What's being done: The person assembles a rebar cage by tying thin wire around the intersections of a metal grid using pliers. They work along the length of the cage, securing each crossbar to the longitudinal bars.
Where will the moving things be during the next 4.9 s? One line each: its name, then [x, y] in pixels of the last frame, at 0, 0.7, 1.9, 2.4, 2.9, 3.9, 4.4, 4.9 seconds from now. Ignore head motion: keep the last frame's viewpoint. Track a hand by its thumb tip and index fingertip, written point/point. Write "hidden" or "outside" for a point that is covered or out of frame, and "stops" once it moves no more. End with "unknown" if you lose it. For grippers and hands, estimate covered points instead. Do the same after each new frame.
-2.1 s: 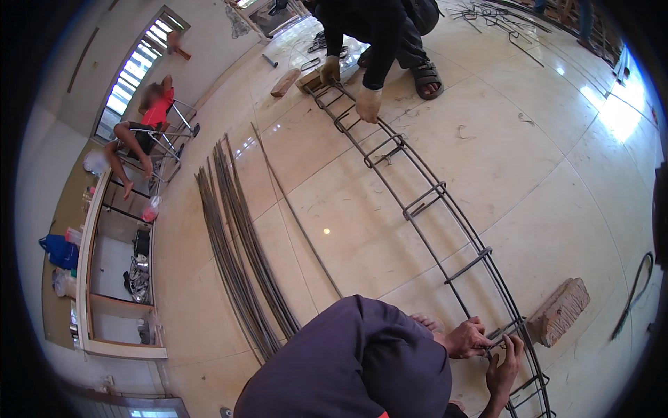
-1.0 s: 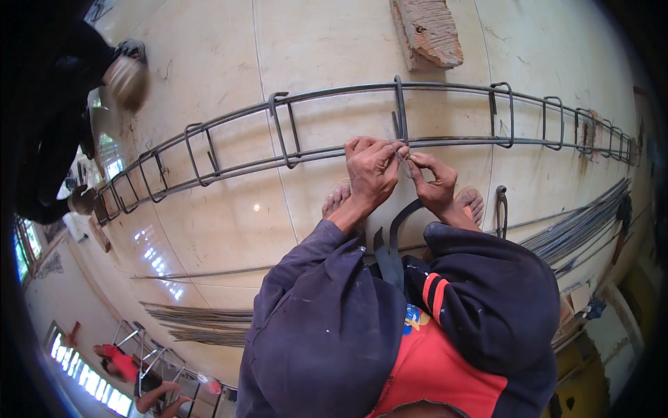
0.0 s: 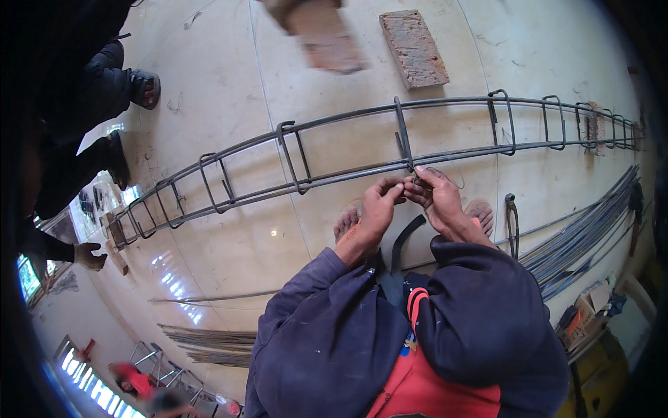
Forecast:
long black pincer pliers: [511, 222] [511, 222] [512, 221] [520, 215] [482, 187] [445, 198] [445, 205] [422, 212]
thin tie wire: [411, 180] [418, 180] [413, 190] [425, 180] [427, 176] [417, 183] [415, 184] [406, 190]
left hand: [400, 186]/[405, 179] [409, 176]/[422, 170] [408, 178]/[415, 185] [422, 179]/[431, 184] [429, 180]/[434, 184] [421, 185]/[422, 192] [415, 181]/[420, 182] [403, 178]/[407, 174]
right hand: [421, 168]/[415, 171] [446, 198]/[448, 183] [511, 236]/[525, 229] [510, 233]/[513, 231] [485, 216]/[481, 205] [470, 231]/[461, 200] [462, 237]/[464, 235] [424, 232]/[425, 229]

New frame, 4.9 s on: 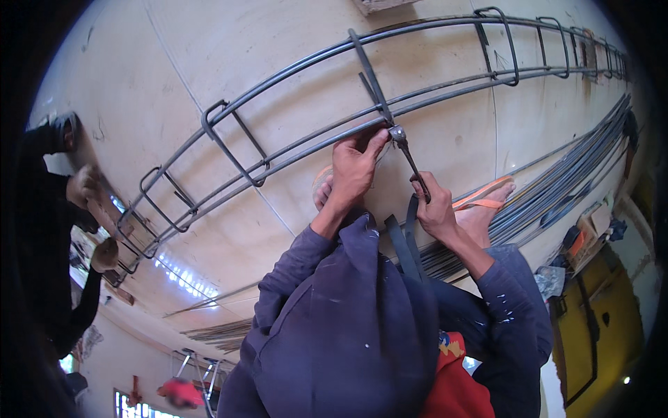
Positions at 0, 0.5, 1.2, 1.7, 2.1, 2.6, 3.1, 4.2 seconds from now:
long black pincer pliers: [411, 163] [398, 166] [420, 176] [415, 168] [417, 169] [423, 172] [427, 179] [425, 183]
thin tie wire: [388, 141] [388, 141] [415, 164] hidden hidden hidden hidden hidden
left hand: [382, 127]/[385, 120] [382, 135]/[380, 123] [442, 142]/[423, 160] [441, 144]/[425, 164] [442, 143]/[426, 164] [445, 145]/[429, 165] [444, 145]/[439, 159] [442, 146]/[441, 157]
right hand: [417, 182]/[417, 178] [393, 194]/[390, 197] [417, 212]/[426, 205] [411, 207]/[427, 182] [415, 203]/[429, 180] [427, 213]/[432, 191] [450, 203]/[418, 218] [449, 220]/[419, 227]

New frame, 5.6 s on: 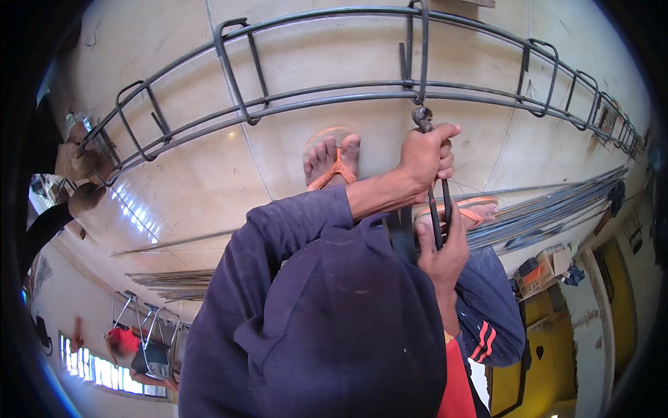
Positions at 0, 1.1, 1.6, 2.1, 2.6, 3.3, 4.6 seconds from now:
long black pincer pliers: [435, 178] [435, 167] [417, 174] [408, 168] [427, 179] [423, 182] [422, 144]
left hand: [456, 126]/[439, 141] [461, 127]/[448, 139] [438, 125]/[421, 140] [429, 121]/[416, 134] [451, 132]/[434, 143] [449, 122]/[429, 135] [443, 100]/[438, 106]
right hand: [429, 217]/[442, 202] [434, 214]/[431, 207] [432, 206]/[417, 204] [401, 211]/[418, 192] [430, 217]/[417, 213] [437, 217]/[416, 238] [420, 176]/[430, 171]

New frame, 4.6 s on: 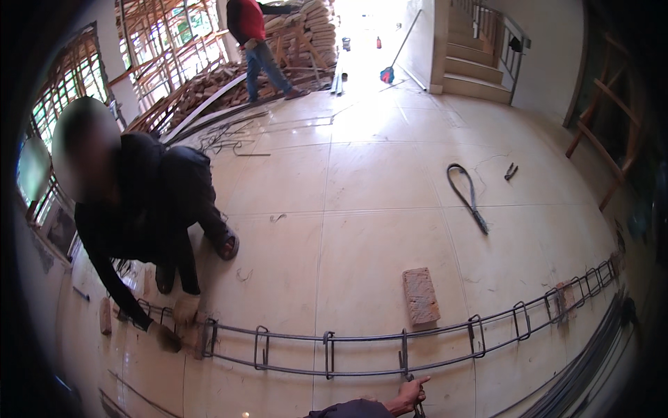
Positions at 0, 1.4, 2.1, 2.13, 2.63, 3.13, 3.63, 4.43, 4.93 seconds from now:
long black pincer pliers: [419, 408] [426, 417] outside outside outside [423, 408] [436, 368] hidden hidden
thin tie wire: hidden hidden hidden hidden [436, 385] [402, 363] [417, 274] hidden hidden
left hand: [429, 379]/[426, 383] [436, 381]/[428, 389] [427, 384]/[427, 391] [429, 385]/[429, 392] [434, 392]/[438, 390] [402, 358]/[407, 354] [419, 272]/[420, 288] unknown
right hand: outside outside outside outside outside outside [442, 412]/[436, 379] unknown

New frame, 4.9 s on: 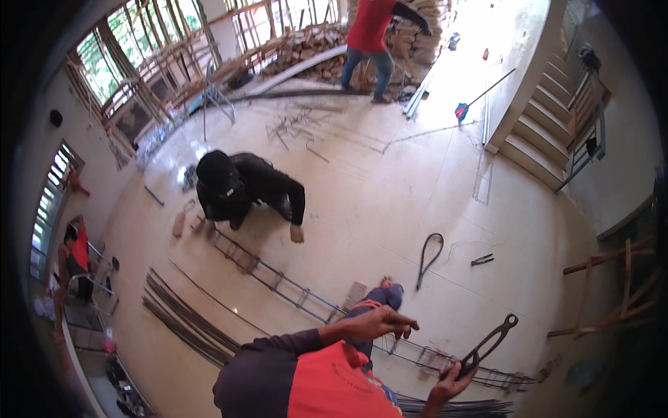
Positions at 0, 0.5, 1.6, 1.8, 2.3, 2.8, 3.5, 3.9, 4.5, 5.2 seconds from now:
long black pincer pliers: [487, 344] [447, 159] [372, 137] [393, 148] [447, 160] [464, 170] [437, 132] [418, 111] [422, 149] [401, 219]
thin tie wire: [404, 326] [429, 210] [397, 169] [412, 173] [439, 185] hidden hidden hidden hidden [418, 219]
left hand: [407, 329]/[417, 327] [429, 210]/[432, 220] [399, 188]/[406, 174] [415, 191]/[425, 179] [440, 185]/[443, 181] [448, 177]/[443, 182] [442, 146]/[438, 155] [430, 129]/[430, 135] [432, 163]/[425, 166] [427, 219]/[423, 223]
right hand: [456, 363]/[475, 353] [435, 207]/[439, 201] [385, 159]/[378, 156] [402, 163]/[399, 163] [440, 166]/[434, 172] [445, 162]/[439, 166] [439, 134]/[432, 136] [429, 121]/[420, 123] [422, 153]/[419, 153] [412, 215]/[410, 211]

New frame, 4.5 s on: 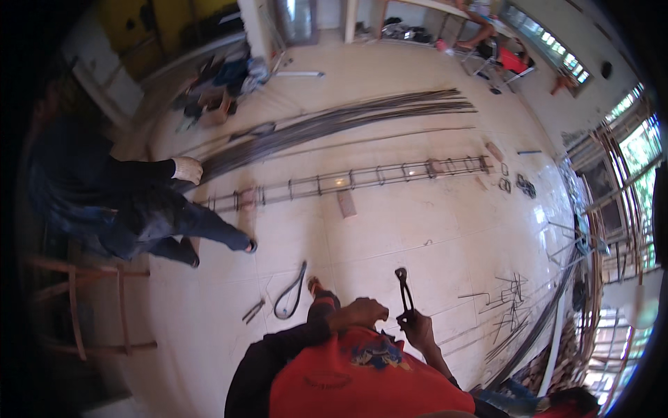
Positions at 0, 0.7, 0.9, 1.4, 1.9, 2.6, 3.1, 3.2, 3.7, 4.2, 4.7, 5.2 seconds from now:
long black pincer pliers: [405, 295] [384, 213] [360, 193] [376, 217] [373, 223] [387, 220] stops
thin tie wire: hidden [357, 230] [343, 210] [302, 189] [305, 199] [315, 205] [321, 208] [323, 206] [351, 197] [368, 191] [363, 192] [372, 200]
red clay brick: [347, 204] [347, 204] [347, 204] [347, 204] [347, 204] [349, 207] [377, 226] [376, 233] [394, 272] [394, 257] [394, 239] [393, 221]
left hand: [379, 322]/[382, 315] [351, 225]/[351, 225] [337, 200]/[341, 206] [304, 190]/[306, 196] [306, 198]/[303, 202] [316, 206]/[311, 209] [320, 207]/[315, 210] [323, 206]/[317, 209] [351, 198]/[347, 200] [371, 184]/[370, 189] [362, 189]/[363, 192] [358, 193]/[351, 197]
right hand: [397, 319]/[400, 317] [364, 234]/[368, 238] [344, 215]/[348, 218] [370, 222]/[374, 225] [369, 231]/[376, 227] [345, 223]/[359, 211] [371, 240]/[386, 231] [370, 245]/[384, 236] [389, 275]/[405, 271] [378, 191]/[381, 190] [368, 192]/[367, 193] [373, 202]/[371, 205]

